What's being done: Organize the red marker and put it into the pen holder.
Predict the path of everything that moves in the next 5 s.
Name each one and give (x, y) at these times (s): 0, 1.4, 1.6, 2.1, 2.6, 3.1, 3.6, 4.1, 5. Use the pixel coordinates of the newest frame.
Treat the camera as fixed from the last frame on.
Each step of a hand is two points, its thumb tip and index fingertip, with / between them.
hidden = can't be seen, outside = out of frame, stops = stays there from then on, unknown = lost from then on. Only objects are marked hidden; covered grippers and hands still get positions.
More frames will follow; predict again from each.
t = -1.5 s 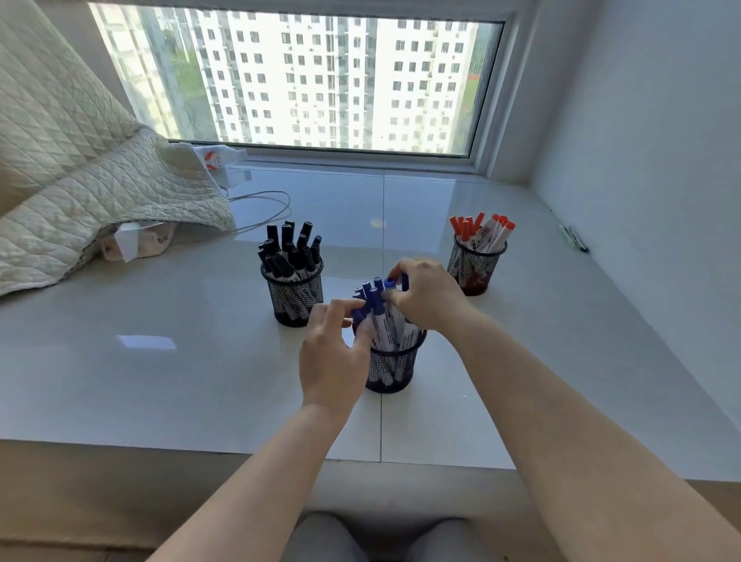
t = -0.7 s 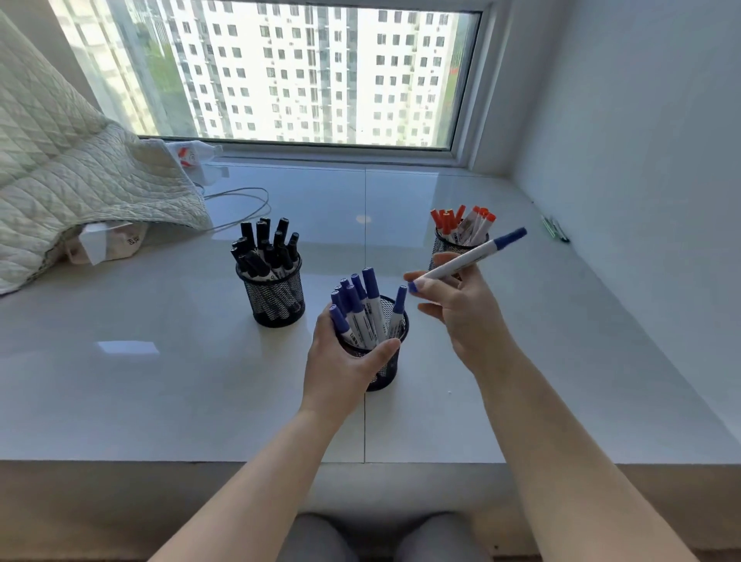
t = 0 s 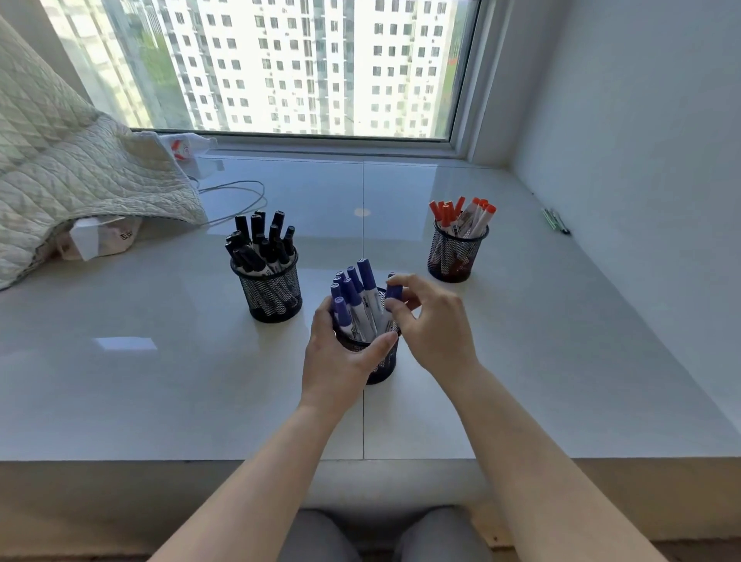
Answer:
black mesh pen holder with blue markers: (369, 344) (354, 278) (355, 282) (371, 287) stops
black mesh pen holder with red markers: (456, 251) (449, 270) (451, 293) (450, 347) (459, 359) stops
white marker with blue cap: (393, 311) (374, 262) (372, 262) (378, 261) (378, 261) (378, 261) hidden hidden hidden
white marker with red cap: hidden hidden hidden (475, 313) (477, 321) (475, 325) (426, 254) (384, 250) (419, 303)
white marker with red cap: hidden (482, 242) (482, 271) (481, 325) (489, 328) (494, 326) (552, 289) (561, 310) (478, 337)
left hand: (397, 335)/(350, 292) (369, 276)/(332, 244) (366, 273)/(324, 246) (396, 314)/(387, 305) (438, 292)/(435, 295) (485, 310)/(470, 297) (392, 210)/(397, 227) (403, 267)/(401, 262) (448, 318)/(444, 320)
right hand: (387, 296)/(387, 280) (428, 261)/(467, 248) (430, 287)/(469, 269) (421, 343)/(471, 311) (481, 326)/(493, 313) (481, 319)/(490, 338) (580, 256)/(575, 279) (508, 307)/(521, 297) (484, 321)/(483, 306)

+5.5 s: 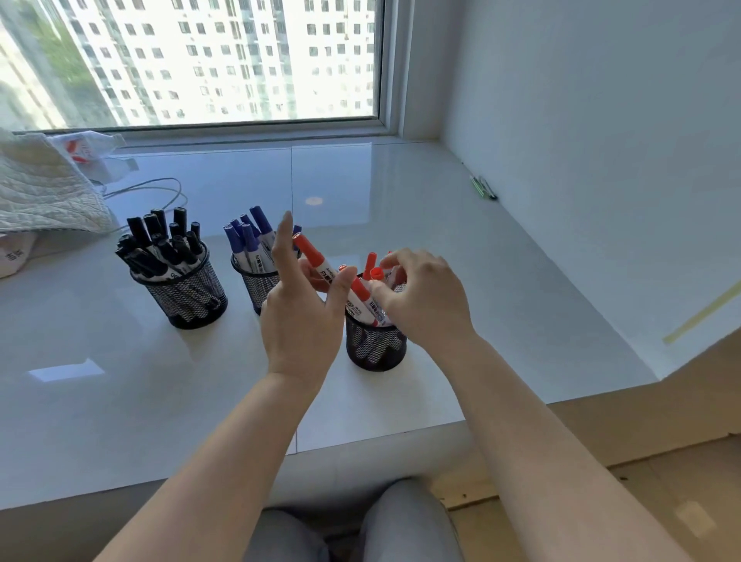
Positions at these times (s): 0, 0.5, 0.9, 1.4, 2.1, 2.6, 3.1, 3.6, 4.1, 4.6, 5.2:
white marker with red cap: hidden (396, 281) (445, 241) (473, 234) (474, 229) (419, 259) (410, 284) (402, 307) hidden hidden hidden
white marker with red cap: hidden hidden (387, 279) (386, 262) (324, 176) (287, 179) (274, 218) (293, 232) (313, 261) (329, 286) (367, 309)
left hand: (352, 263)/(292, 213) (366, 294)/(354, 270) (389, 225)/(388, 212) (399, 226)/(391, 226) (307, 214)/(320, 209) (334, 220)/(335, 217) (309, 218)/(324, 233) (329, 235)/(318, 229) (329, 251)/(320, 251) (337, 276)/(291, 225) (370, 297)/(376, 282)
right hand: (372, 274)/(380, 264) (388, 261)/(396, 271) (457, 203)/(461, 231) (503, 202)/(495, 223) (446, 249)/(445, 231) (400, 262)/(397, 258) (404, 270)/(403, 283) (394, 303)/(395, 288) (402, 306)/(401, 298) (402, 312)/(400, 300) (404, 312)/(401, 297)

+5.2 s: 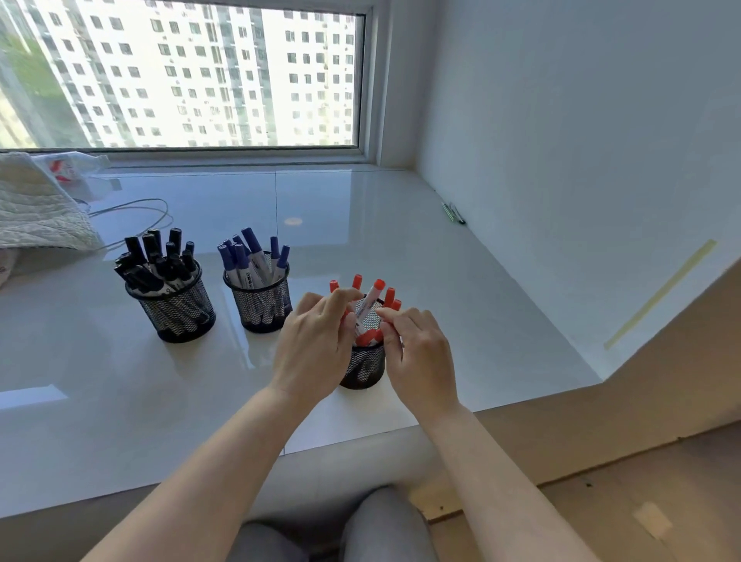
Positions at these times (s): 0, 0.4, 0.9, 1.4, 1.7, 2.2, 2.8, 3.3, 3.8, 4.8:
black mesh pen holder with red markers: (364, 352) (364, 352) (361, 344) (360, 345) (361, 346) (362, 345) (361, 345) (361, 345) (362, 344) (360, 317)
white marker with red cap: (368, 301) (368, 301) (351, 298) (361, 291) (408, 250) (479, 249) (390, 283) (378, 300) (377, 310) hidden
left hand: (353, 308)/(358, 295) (375, 346)/(357, 297) (385, 342)/(331, 289) (381, 338)/(344, 297) (383, 338)/(343, 298) (382, 337)/(342, 294) (383, 339)/(344, 296) (382, 338)/(345, 294) (380, 338)/(345, 296) (328, 372)/(312, 336)
right hand: (383, 322)/(380, 309) (396, 289)/(393, 286) (347, 284)/(353, 278) (359, 270)/(366, 275) (418, 217)/(420, 238) (443, 249)/(454, 237) (379, 284)/(392, 260) (373, 269)/(383, 260) (377, 280)/(384, 279) (330, 332)/(370, 302)

